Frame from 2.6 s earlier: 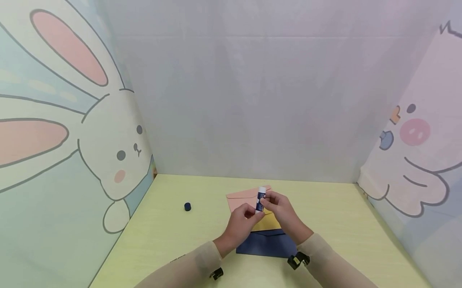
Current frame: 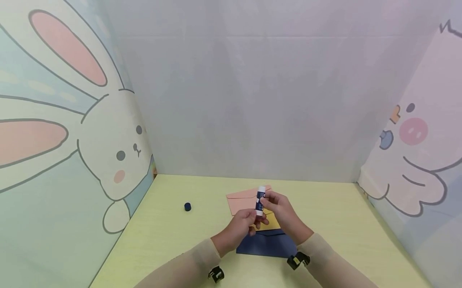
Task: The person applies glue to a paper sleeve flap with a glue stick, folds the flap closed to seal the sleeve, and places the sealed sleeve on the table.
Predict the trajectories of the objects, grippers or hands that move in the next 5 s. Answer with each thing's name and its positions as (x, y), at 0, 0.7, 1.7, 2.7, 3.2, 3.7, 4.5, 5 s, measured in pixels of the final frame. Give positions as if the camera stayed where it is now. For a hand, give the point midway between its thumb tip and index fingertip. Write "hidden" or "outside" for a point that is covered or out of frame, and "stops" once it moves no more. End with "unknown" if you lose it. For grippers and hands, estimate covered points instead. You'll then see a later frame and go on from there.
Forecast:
blue and white glue stick: (260, 201) (263, 199) (271, 204) (270, 204) (270, 204) (267, 204) (262, 204) (259, 205)
dark blue glue stick cap: (187, 206) (187, 206) (188, 204) (193, 194) (198, 191) (203, 190) (226, 188) (240, 190)
left hand: (264, 217) (261, 214) (191, 205) (197, 197) (203, 195) (208, 194) (233, 193) (248, 196)
right hand: (260, 202) (263, 200) (270, 205) (270, 205) (269, 205) (266, 206) (259, 206) (258, 208)

